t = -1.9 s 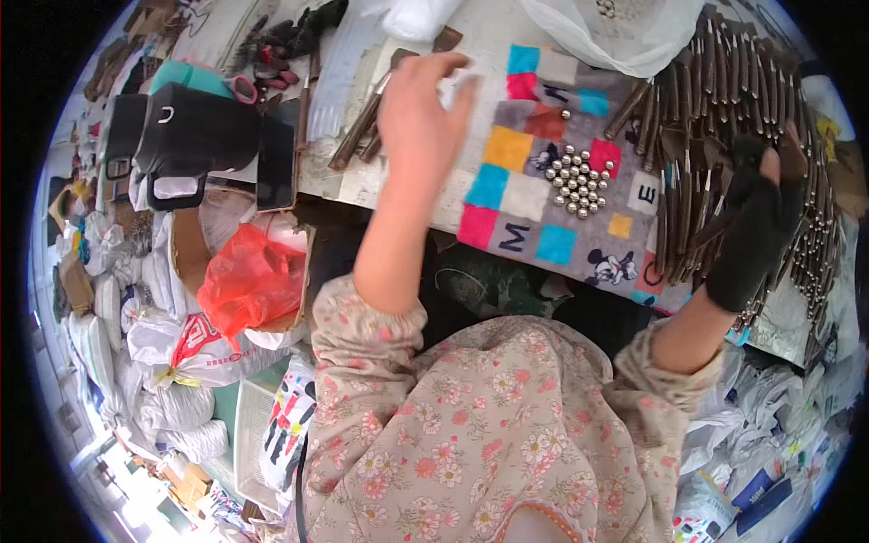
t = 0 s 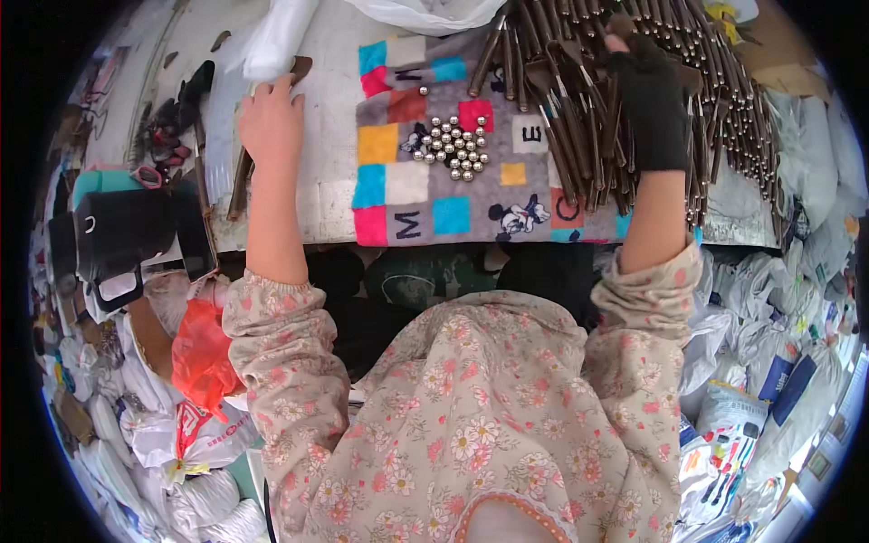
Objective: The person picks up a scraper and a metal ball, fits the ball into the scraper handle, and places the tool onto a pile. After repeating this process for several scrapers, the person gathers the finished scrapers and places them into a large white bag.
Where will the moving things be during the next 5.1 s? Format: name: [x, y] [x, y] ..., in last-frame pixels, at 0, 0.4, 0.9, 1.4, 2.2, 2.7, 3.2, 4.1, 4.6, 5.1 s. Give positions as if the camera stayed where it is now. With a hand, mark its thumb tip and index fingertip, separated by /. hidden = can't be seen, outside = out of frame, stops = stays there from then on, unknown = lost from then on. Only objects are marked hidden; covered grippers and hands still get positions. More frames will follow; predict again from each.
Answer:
brown scraper: [619, 54] [588, 90] [591, 70] hidden hidden hidden hidden hidden hidden hidden
brown scraper: [296, 71] [283, 56] [408, 86] [476, 110] [486, 99] [594, 71] hidden hidden hidden hidden
brown scraper: [244, 183] [244, 183] [244, 183] [244, 183] [244, 183] [214, 100] [404, 51] [618, 82] hidden hidden
large white woven bag: hidden hidden hidden hidden hidden hidden hidden [669, 325] [645, 328] [645, 328]
left hand: [295, 87]/[291, 72] [287, 81]/[278, 65] [419, 99]/[442, 116] [470, 140]/[472, 114] [285, 82]/[266, 67] [240, 98]/[247, 93] [395, 36]/[414, 31] [551, 26]/[557, 19] [565, 128]/[556, 80] [551, 150]/[544, 107]
right hand: [614, 44]/[620, 32] [586, 99]/[595, 60] [599, 85]/[602, 54] [478, 97]/[451, 77] [506, 98]/[480, 77] [602, 89]/[613, 53] [392, 35]/outside [695, 364]/[700, 360] [632, 347]/[648, 329] [627, 343]/[636, 329]

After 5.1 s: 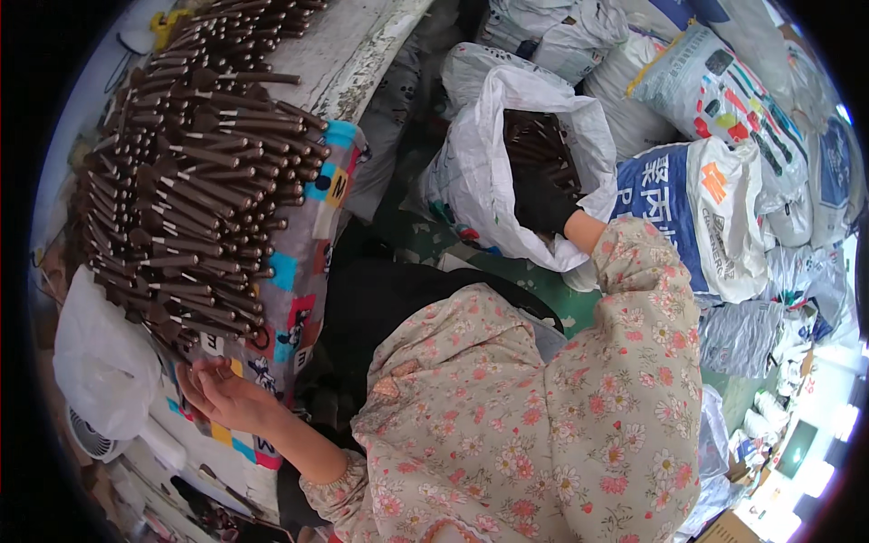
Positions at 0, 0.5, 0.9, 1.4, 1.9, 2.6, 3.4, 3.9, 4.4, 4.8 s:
bunch of brown scrapers: [543, 166] [558, 158] [609, 151] [164, 405] [196, 472] [214, 448] [210, 481] stops
brown scraper: hidden hidden hidden hidden hidden hidden [220, 475] [170, 461] [194, 420] [178, 402]
left hand: [202, 372]/[180, 360] [207, 369]/[189, 355] [368, 292]/[334, 243] [197, 423]/[144, 397] [207, 469]/[191, 478] [199, 458]/[202, 465] [195, 481]/[197, 465] [161, 469]/[158, 450] [217, 394]/[204, 387] [209, 422]/[190, 414]
right hand: [519, 203]/[507, 184] [549, 174]/[554, 148] [598, 145]/[615, 126] [174, 410]/[142, 389] [187, 481]/[166, 465] [179, 443]/[185, 441] [240, 476]/[216, 463] [153, 418]/[142, 406] [191, 467]/[177, 457] [177, 403]/[159, 391]

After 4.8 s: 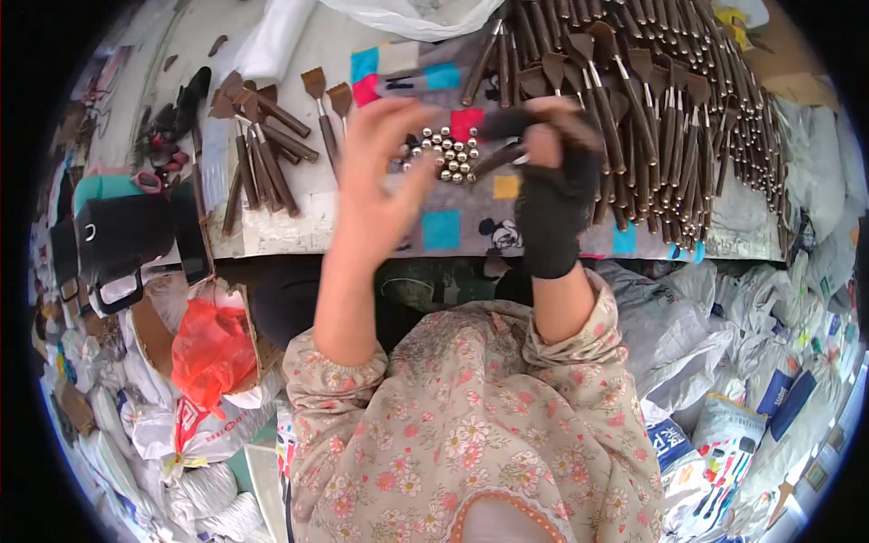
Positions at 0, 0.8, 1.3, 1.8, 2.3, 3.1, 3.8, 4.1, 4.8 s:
brown scraper: [532, 143] [656, 78] hidden hidden hidden hidden hidden hidden hidden
brown scraper: [324, 119] [301, 117] [404, 96] [384, 141] [482, 89] [670, 69] hidden hidden hidden
brown scraper: [342, 115] [342, 115] [342, 115] [342, 115] [342, 115] [341, 105] [512, 146] [479, 110] [698, 104]
brown scraper: hidden hidden hidden hidden hidden [265, 156] [265, 156] [265, 156] [298, 136]
left hand: [416, 154]/[423, 119] [323, 135]/[306, 101] [418, 113]/[425, 94] [430, 145]/[427, 117] [399, 132]/[405, 106] [308, 82]/[341, 72] [505, 155]/[494, 131] [430, 128]/[440, 112] [283, 124]/[311, 119]
right hand: [528, 139]/[539, 102] [642, 80]/[659, 50] [419, 68]/[406, 49] [378, 156]/[381, 130] [525, 107]/[516, 85] [654, 71]/[665, 48] [497, 134]/[477, 94] [462, 125]/[467, 98] [699, 104]/[706, 92]

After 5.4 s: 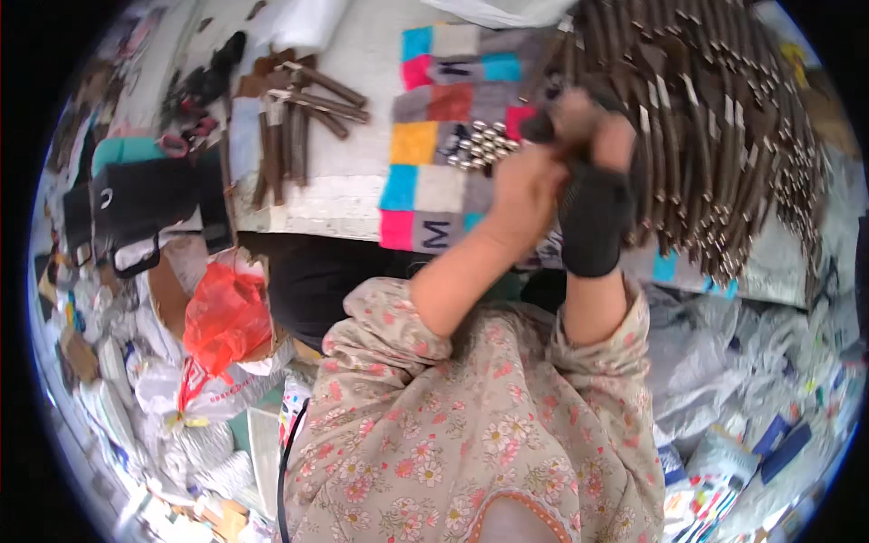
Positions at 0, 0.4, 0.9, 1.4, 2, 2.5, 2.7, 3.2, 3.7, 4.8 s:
brown scraper: [576, 133] [581, 120] [498, 125] [749, 121] hidden hidden hidden hidden hidden hidden
brown scraper: [318, 114] [318, 114] [302, 102] [480, 86] [564, 96] [709, 185] [792, 145] [740, 118] hidden hidden
brown scraper: [323, 105] [323, 105] [323, 105] [323, 105] [323, 105] [323, 105] [316, 104] [418, 108] [478, 100] [781, 193]
brown scraper: hidden hidden hidden [272, 141] [272, 141] [272, 141] [272, 141] [272, 141] [272, 141] [338, 111]
left hand: [555, 160]/[553, 150] [564, 160]/[565, 147] [323, 83]/[309, 90] [491, 87]/[499, 73] [572, 140]/[568, 133] [349, 102]/[341, 89] [334, 91]/[318, 89] [433, 125]/[417, 73] [510, 119]/[517, 117] [335, 127]/[334, 96]
right hand: [590, 135]/[568, 109] [583, 128]/[571, 113] [507, 171]/[518, 130] [724, 136]/[746, 116] [559, 122]/[587, 53] [630, 156]/[644, 116] [756, 135]/[766, 121] [722, 125]/[747, 104] [511, 67]/[491, 16] [805, 177]/[800, 139]

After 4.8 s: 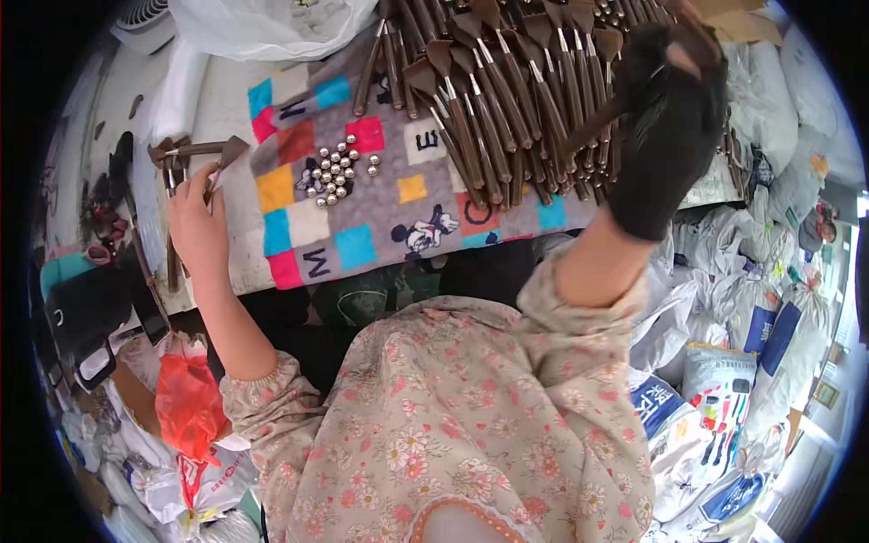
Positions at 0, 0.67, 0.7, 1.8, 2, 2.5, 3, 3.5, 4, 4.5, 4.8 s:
brown scraper: [638, 88] [619, 57] [618, 58] hidden hidden hidden hidden hidden hidden hidden hidden
brown scraper: [217, 174] [233, 164] [233, 162] [659, 143] [649, 90] [622, 71] hidden hidden hidden hidden hidden
brown scraper: hidden [164, 224] [164, 224] [269, 168] [316, 119] [420, 20] hidden hidden hidden hidden hidden
brown scraper: [193, 149] [193, 149] [193, 149] [193, 149] [193, 149] [193, 149] [182, 139] [257, 122] [303, 127] [333, 119] [401, 138]
brown scraper: hidden [176, 221] [176, 221] [176, 221] [176, 221] [176, 221] [176, 221] [176, 221] [176, 221] [176, 221] [167, 184]
left hand: [218, 189]/[211, 162] [237, 154]/[275, 163] [240, 153]/[277, 164] [276, 161]/[297, 175] [318, 112]/[336, 103] [461, 35]/[458, 21] [225, 104]/[226, 93] [245, 139]/[225, 107] [327, 137]/[339, 124] [302, 161]/[294, 141] [175, 192]/[170, 190]
right hand: [656, 58]/[644, 29] [598, 59]/[632, 40] [601, 60]/[634, 41] [623, 177]/[658, 164] [635, 119]/[665, 93] [618, 116]/[627, 94] [446, 112]/[435, 76] [375, 120]/[360, 90] [283, 108]/[256, 103] [337, 123]/[328, 97] [460, 92]/[437, 66]

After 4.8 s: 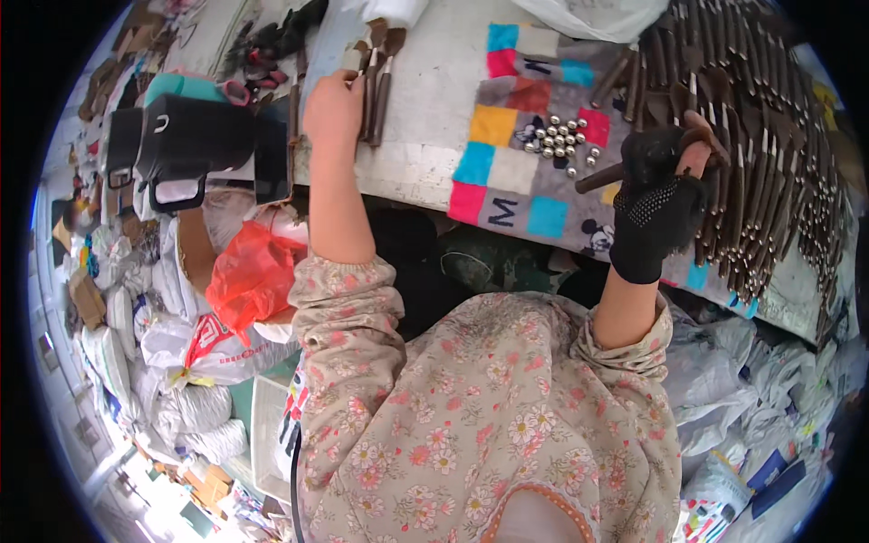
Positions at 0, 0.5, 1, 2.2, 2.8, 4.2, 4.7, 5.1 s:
brown scraper: [652, 156] [659, 143] [642, 116] [657, 93] [628, 91] [613, 83] [601, 66] [604, 121]
brown scraper: [352, 68] [544, 71] [604, 96] [650, 79] [615, 87] [599, 82] [587, 71] [584, 124]
brown scraper: [371, 81] [371, 81] [371, 81] [550, 60] [590, 73] [595, 60] [579, 51] [595, 88]
brown scraper: [384, 87] [384, 87] [384, 87] [384, 87] [384, 87] [505, 53] [541, 62] [559, 91]
left hand: [358, 79]/[350, 75] [533, 57]/[538, 61] [599, 135]/[599, 129] [539, 62]/[557, 75] [568, 103]/[576, 89] [501, 61]/[536, 81] [541, 85]/[561, 77] [487, 82]/[493, 67]
right hand: [702, 147]/[686, 113] [662, 105]/[648, 81] [594, 143]/[605, 95] [604, 75]/[602, 60] [591, 92]/[584, 80] [572, 80]/[556, 45] [544, 63]/[549, 39] [558, 114]/[563, 87]

